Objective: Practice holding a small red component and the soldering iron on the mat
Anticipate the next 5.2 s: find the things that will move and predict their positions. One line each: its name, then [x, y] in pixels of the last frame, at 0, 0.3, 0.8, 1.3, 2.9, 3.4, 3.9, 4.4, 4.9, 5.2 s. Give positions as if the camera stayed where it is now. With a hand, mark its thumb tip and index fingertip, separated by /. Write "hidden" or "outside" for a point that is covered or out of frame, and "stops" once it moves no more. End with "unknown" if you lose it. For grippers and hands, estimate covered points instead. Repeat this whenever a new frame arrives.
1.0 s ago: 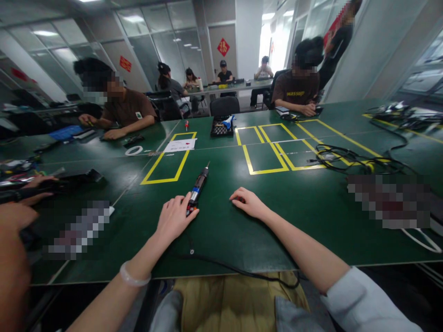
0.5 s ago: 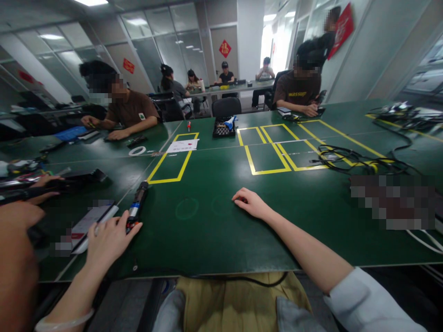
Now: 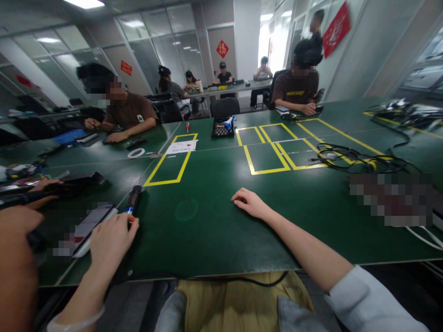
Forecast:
black corded soldering iron with blue label: [130, 207] [129, 214] [129, 214] [129, 214] hidden [185, 191] [231, 185] [233, 185] [218, 187] [171, 198]
left hand: [141, 219]/[135, 222] [201, 201]/[203, 198] [230, 195]/[233, 193] [233, 200]/[232, 201] unknown

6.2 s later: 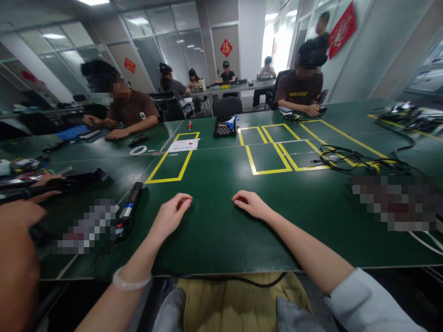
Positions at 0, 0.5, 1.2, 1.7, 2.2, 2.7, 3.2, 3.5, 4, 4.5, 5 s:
black corded soldering iron with blue label: [129, 209] [129, 209] [129, 209] [129, 209] [129, 209] [128, 206] [132, 205] [134, 204] [196, 189] [230, 186] [230, 186]
left hand: [189, 202]/[191, 200] [234, 197]/[237, 194] [236, 201]/[233, 200] [234, 200]/[232, 199] [229, 204]/[230, 199] [144, 217]/[126, 207] unknown

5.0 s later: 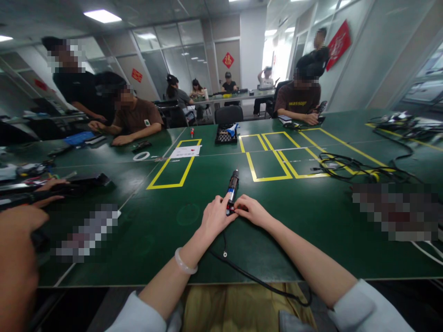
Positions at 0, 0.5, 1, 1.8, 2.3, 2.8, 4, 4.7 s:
black corded soldering iron with blue label: [231, 193] [232, 192] [202, 196] [133, 210] [132, 212] [132, 212] [132, 212] [134, 206]
left hand: [236, 213]/[231, 194] [233, 211]/[231, 193] [200, 216]/[196, 199] [132, 227]/[126, 220] [171, 210]/[171, 209] [236, 206]/[236, 197] [235, 208]/[233, 206] [151, 218]/[135, 208]

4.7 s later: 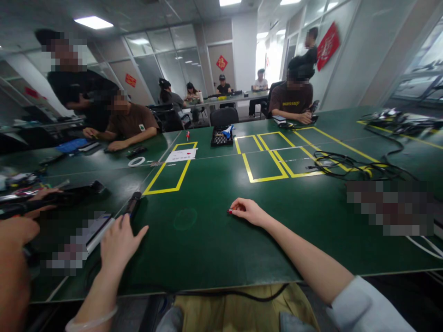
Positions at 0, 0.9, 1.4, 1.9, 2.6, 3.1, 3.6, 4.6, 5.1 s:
black corded soldering iron with blue label: [128, 214] [179, 202] [207, 195] [232, 193] [233, 192] [224, 194] [154, 211] [126, 219] [126, 219]

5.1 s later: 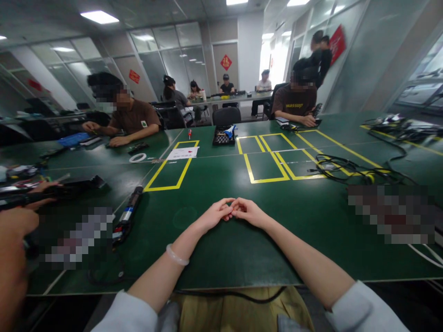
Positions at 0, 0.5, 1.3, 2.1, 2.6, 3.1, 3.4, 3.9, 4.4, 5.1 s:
black corded soldering iron with blue label: [127, 214] [127, 214] [127, 214] [129, 212] [130, 211] [165, 202] [209, 194] [236, 192] [236, 192] [201, 198]
left hand: [234, 207]/[236, 201] [232, 205]/[231, 211] [233, 212]/[230, 209] unknown

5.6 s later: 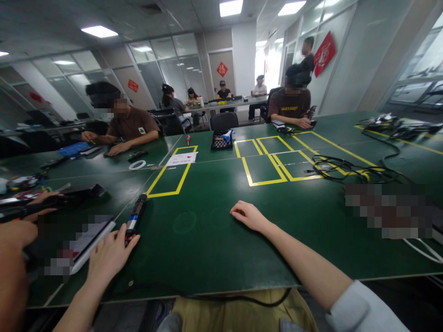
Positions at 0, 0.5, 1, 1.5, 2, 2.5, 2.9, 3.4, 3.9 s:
black corded soldering iron with blue label: [134, 219] [121, 222] stops
left hand: [136, 236]/[124, 227] [125, 239]/[115, 236] [176, 213]/[178, 211] [232, 210]/[234, 205] [230, 210]/[231, 213] [231, 212]/[230, 213] [233, 215]/[230, 213] [232, 217]/[230, 214] [208, 216]/[211, 209]

